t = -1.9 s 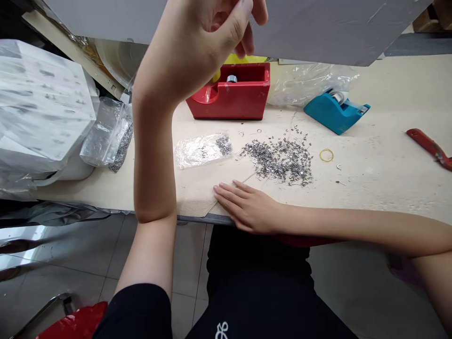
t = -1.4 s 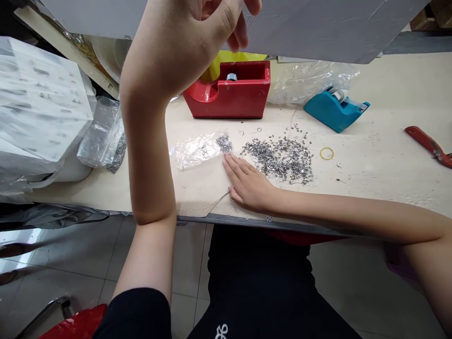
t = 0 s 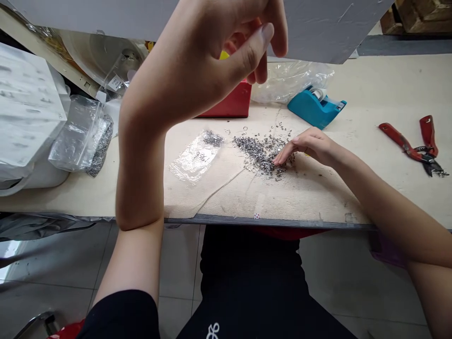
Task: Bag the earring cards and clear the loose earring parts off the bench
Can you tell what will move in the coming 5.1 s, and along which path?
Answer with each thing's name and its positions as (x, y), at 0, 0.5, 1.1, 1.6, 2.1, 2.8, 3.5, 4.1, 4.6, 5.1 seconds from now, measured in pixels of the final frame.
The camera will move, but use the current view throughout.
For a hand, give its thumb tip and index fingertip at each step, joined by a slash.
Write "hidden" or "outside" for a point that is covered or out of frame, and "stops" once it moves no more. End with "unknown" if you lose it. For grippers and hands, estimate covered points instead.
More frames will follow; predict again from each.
yellow rubber band: (309, 150) (309, 150) (309, 150) (312, 147) (370, 117) (372, 128) stops
right hand: (288, 140)/(283, 161) (327, 110)/(312, 125) (362, 96)/(342, 113) (362, 102)/(349, 112) (376, 113)/(370, 110) (412, 101)/(392, 96) (329, 126)/(326, 125) (384, 91)/(398, 97) outside/(450, 115) (408, 103)/(408, 106)

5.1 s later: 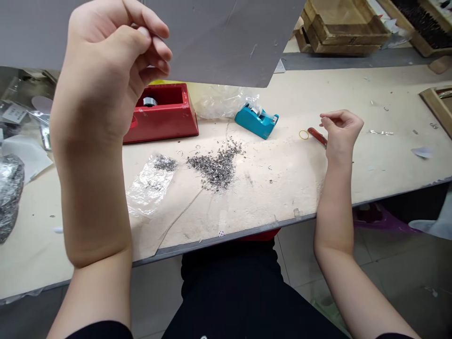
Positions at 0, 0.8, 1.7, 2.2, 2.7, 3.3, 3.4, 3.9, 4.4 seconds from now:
teal tape dispenser: (256, 121) (256, 121) (256, 121) (256, 121) (257, 118) (262, 104) stops
left hand: (148, 47)/(177, 46) (172, 61)/(181, 54) (166, 61)/(179, 57) (164, 106)/(181, 108) (174, 157)/(183, 158) (172, 160)/(183, 164) stops
right hand: (319, 117)/(321, 119) (324, 118)/(328, 116) (320, 115)/(313, 120) (293, 119)/(288, 127) (263, 132)/(265, 111) (301, 109)/(290, 106) (288, 127)/(283, 119) (272, 156)/(276, 134) (268, 153)/(271, 131)

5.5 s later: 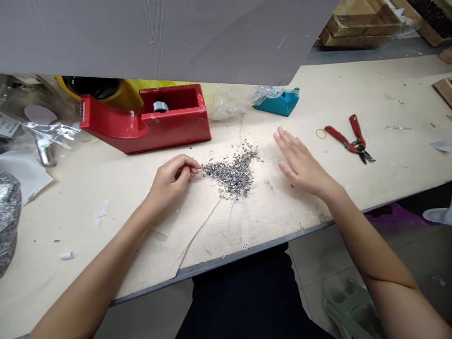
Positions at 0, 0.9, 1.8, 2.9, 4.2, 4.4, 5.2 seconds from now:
left hand: (188, 168)/(198, 170) (189, 169)/(199, 170) (188, 169)/(198, 171) (190, 169)/(199, 171) (119, 171)/(137, 167) (142, 215)/(137, 208) (153, 211)/(147, 216)
right hand: (276, 164)/(272, 136) (275, 172)/(276, 146) (304, 163)/(301, 171) (294, 185)/(290, 183) (234, 176)/(235, 180) (235, 181)/(231, 179) (230, 188)/(216, 181)

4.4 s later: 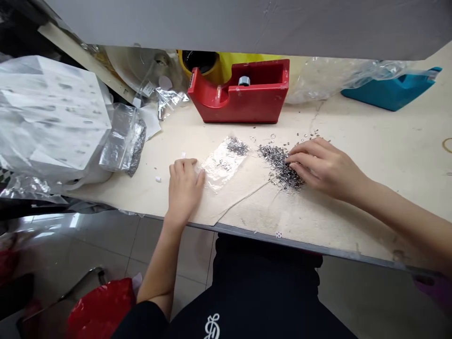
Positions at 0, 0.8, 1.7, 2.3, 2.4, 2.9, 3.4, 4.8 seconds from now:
small clear bag of metal parts: (225, 163) (229, 164) (170, 141) (173, 162) stops
pile of small metal earring parts: (285, 166) (289, 160) (294, 159) (294, 166) (295, 166) (303, 160) (305, 162) (302, 168)
left hand: (202, 168)/(200, 162) (210, 167)/(206, 169) (154, 128)/(149, 130) (274, 159)/(273, 139) (279, 163)/(278, 143) (306, 171)/(310, 148) (283, 177)/(296, 160) (294, 163)/(301, 164)
right hand: (290, 166)/(285, 163) (281, 172)/(269, 161) (334, 116)/(311, 134) (303, 155)/(281, 155) (309, 150)/(287, 152) (333, 125)/(309, 141) (334, 125)/(309, 142) (329, 130)/(311, 146)

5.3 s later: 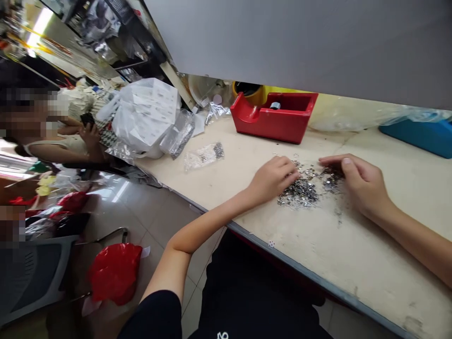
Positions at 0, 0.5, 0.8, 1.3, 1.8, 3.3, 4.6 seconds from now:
pile of small metal earring parts: (305, 187) (303, 183) (299, 183) (301, 184) (301, 182) (302, 183) (296, 184)
left hand: (297, 171)/(296, 175) (284, 176)/(295, 165) (274, 164)/(284, 154) (279, 158)/(299, 156) (270, 175)/(284, 165) (258, 173)/(267, 171) (289, 210)/(303, 206)
right hand: (340, 158)/(322, 165) (334, 166)/(319, 161) (334, 174)/(315, 171) (342, 172)/(324, 171) (333, 183)/(318, 177) (337, 175)/(346, 149) (321, 183)/(306, 182)

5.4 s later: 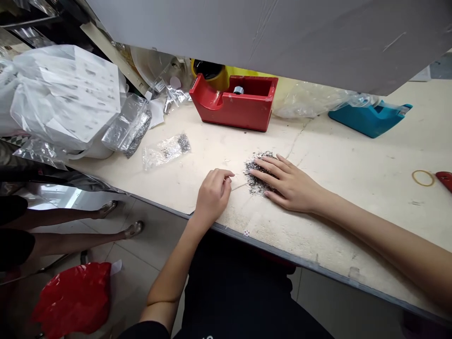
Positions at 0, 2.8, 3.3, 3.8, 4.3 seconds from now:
white plastic bag with red print: hidden hidden (188, 131) (204, 158) (206, 159)
right hand: (263, 191)/(250, 171) (273, 156)/(273, 161) (216, 134)/(212, 107) (254, 125)/(218, 118) (235, 150)/(223, 163)

